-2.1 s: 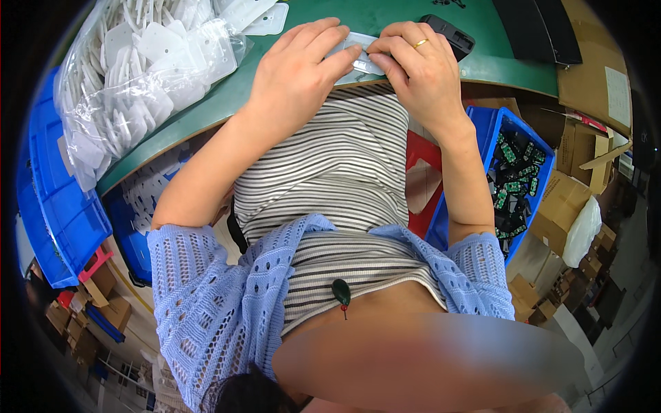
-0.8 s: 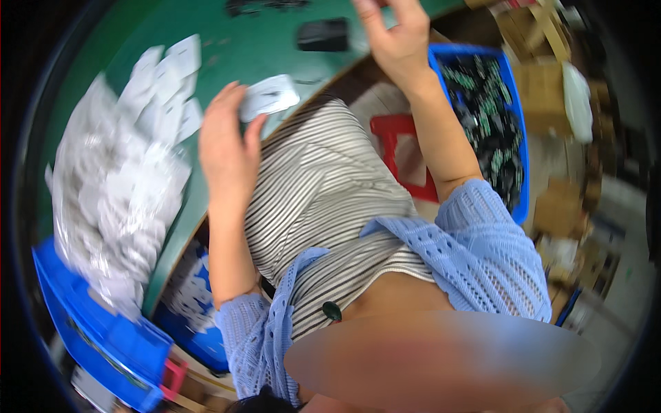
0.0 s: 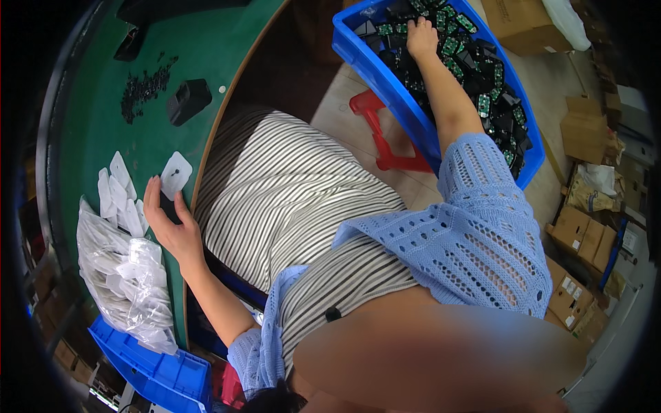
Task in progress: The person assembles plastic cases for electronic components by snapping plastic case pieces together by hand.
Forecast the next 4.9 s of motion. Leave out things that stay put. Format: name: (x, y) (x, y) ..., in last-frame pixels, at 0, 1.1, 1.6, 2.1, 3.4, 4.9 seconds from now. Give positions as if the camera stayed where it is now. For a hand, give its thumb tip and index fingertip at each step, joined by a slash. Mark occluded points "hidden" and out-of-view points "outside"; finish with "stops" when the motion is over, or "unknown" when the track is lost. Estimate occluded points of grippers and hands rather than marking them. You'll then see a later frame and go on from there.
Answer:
black case with circuit board: hidden (218, 178) (169, 183) (171, 179) (172, 188) hidden
left hand: (175, 190)/(157, 178) (211, 191)/(217, 184) (164, 201)/(149, 184) (175, 205)/(162, 180) (162, 198)/(154, 179) (90, 136)/(100, 136)
right hand: (413, 31)/(412, 19) (231, 189)/(206, 172) (173, 182)/(151, 178) (180, 170)/(161, 169) (169, 179)/(155, 174) (130, 98)/(123, 76)

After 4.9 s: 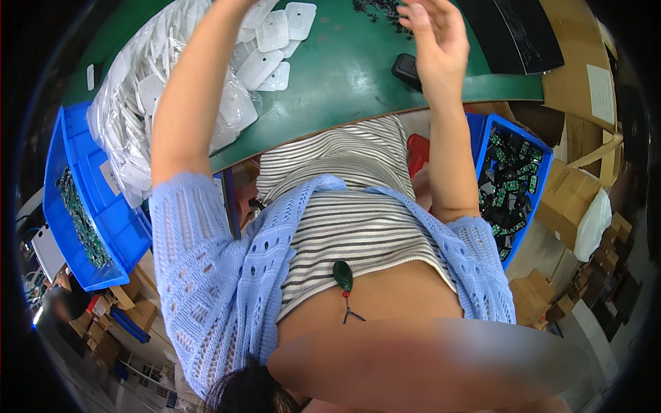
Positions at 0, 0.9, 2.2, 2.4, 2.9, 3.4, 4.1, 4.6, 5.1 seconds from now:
black case with circuit board: (409, 71) (419, 71) (413, 66) (412, 67) (406, 70) (426, 66) (339, 79) (343, 74) hidden
white plastic cover plate: hidden hidden hidden hidden (208, 196) (356, 76) (341, 81) hidden hidden
left hand: outside (155, 157)/(159, 143) (227, 170)/(211, 180) (225, 174)/(211, 178) (218, 200)/(195, 187) (349, 79)/(356, 50) (319, 72)/(340, 47) (333, 86)/(341, 55) outside
right hand: (411, 12)/outside (419, 63)/(429, 45) (422, 52)/(435, 36) (421, 53)/(434, 37) (424, 69)/(429, 43) (452, 71)/(442, 53) (368, 79)/(363, 48) (370, 76)/(358, 47) (403, 44)/(399, 36)

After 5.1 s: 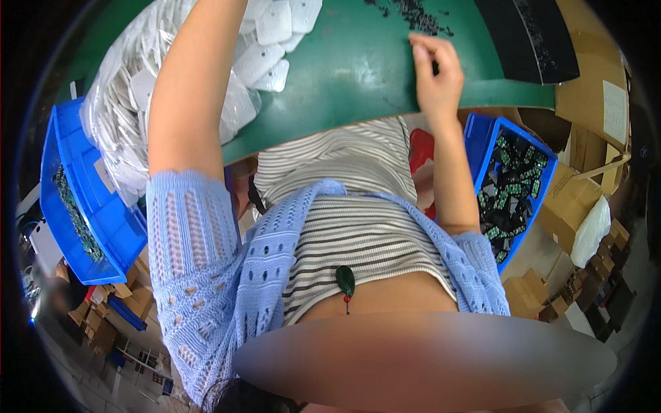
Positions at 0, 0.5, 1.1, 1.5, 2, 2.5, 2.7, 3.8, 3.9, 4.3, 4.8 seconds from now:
white plastic cover plate: hidden hidden hidden hidden hidden hidden hidden (306, 61) (306, 61) (306, 61) (326, 65)
black case with circuit board: hidden hidden hidden hidden hidden hidden hidden hidden (489, 154) (528, 164) (399, 78)
left hand: outside outside (234, 152)/(234, 151) (209, 185)/(202, 186) (237, 165)/(217, 172) (217, 171)/(207, 167) (205, 179)/(194, 168) (271, 21)/outside outside (258, 19)/outside (323, 87)/(331, 52)
right hand: (417, 44)/(413, 34) (415, 50)/(411, 43) (422, 44)/(417, 38) (426, 37)/(421, 31) (436, 35)/(433, 28) (423, 43)/(419, 33) (485, 97)/(485, 89) (484, 150)/(496, 148) (485, 149)/(497, 150) (532, 162)/(544, 158) (393, 90)/(411, 61)

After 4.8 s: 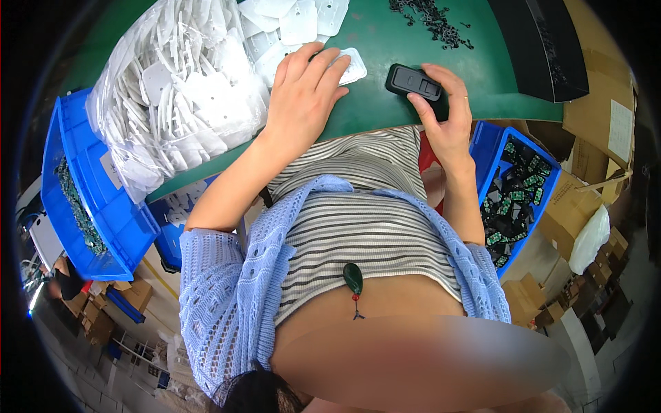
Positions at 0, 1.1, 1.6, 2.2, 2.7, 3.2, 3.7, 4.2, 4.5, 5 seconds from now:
white plastic cover plate: (345, 68) hidden hidden hidden outside outside stops
black case with circuit board: (414, 83) (367, 72) (360, 43) outside outside outside stops
black case with circuit board: hidden hidden hidden hidden hidden hidden hidden (517, 174) (502, 151) (409, 169)
left hand: (339, 89)/(351, 55) (328, 92)/(349, 67) (349, 64)/(342, 36) outside outside outside (248, 171)/(247, 170) (229, 142)/(230, 148) (233, 120)/(226, 125) (236, 168)/(211, 166)
right hand: (409, 96)/(429, 69) (374, 85)/(361, 61) (379, 48)/(373, 20) (432, 26)/(439, 7) (513, 147)/(512, 138) (486, 157)/(494, 160) (493, 156)/(501, 159) (518, 167)/(524, 171) (512, 149)/(510, 149) (410, 174)/(404, 156)

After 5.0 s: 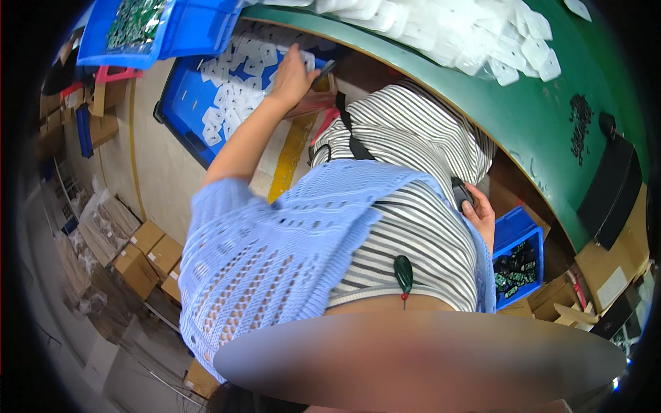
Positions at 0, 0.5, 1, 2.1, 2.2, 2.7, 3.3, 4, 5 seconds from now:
white plastic cover plate: (306, 61) (525, 125) (527, 119) hidden hidden outside hidden hidden hidden
black case with circuit board: (462, 195) (529, 177) (550, 135) (558, 106) (557, 72) outside hidden hidden hidden
left hand: (317, 72)/(297, 51) (509, 125)/(539, 116) (521, 106)/(548, 98) (556, 88)/(559, 75) (576, 52)/(567, 48) outside (397, 119)/(389, 118) (297, 56)/(290, 54) (325, 94)/(312, 70)
right hand: (463, 200)/(465, 183) (528, 189)/(525, 160) (542, 140)/(561, 130) (560, 132)/(569, 122) (570, 147)/(576, 138) (538, 238)/(542, 231) (495, 214)/(494, 224) (506, 248)/(501, 244) (567, 258)/(575, 237)

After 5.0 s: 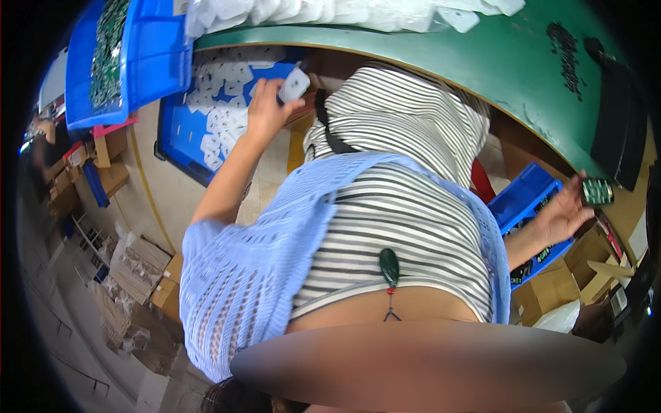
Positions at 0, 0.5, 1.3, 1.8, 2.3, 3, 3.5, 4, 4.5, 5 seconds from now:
white plastic cover plate: (293, 86) (528, 83) hidden hidden hidden hidden hidden hidden hidden hidden
black case with circuit board: (596, 192) (576, 119) (526, 76) (529, 68) hidden hidden hidden hidden hidden hidden
white plastic cover plate: (509, 2) (509, 2) (509, 2) (509, 2) (509, 2) outside outside (538, 74) (548, 96) (550, 92)
small black plastic piece: hidden hidden hidden hidden hidden hidden hidden (556, 79) (536, 91) (531, 85)
left hand: (303, 97)/(284, 78) (497, 79)/(510, 51) (472, 61)/(501, 52) (484, 54)/(502, 31) unknown
right hand: (590, 211)/(595, 185) (553, 114)/(570, 103) (520, 92)/(532, 75) (526, 69)/(528, 54) (551, 114)/(549, 102) (561, 104)/(569, 100) (574, 80)/(582, 77) (563, 82)/(562, 74) (543, 93)/(546, 89) (532, 97)/(539, 98)

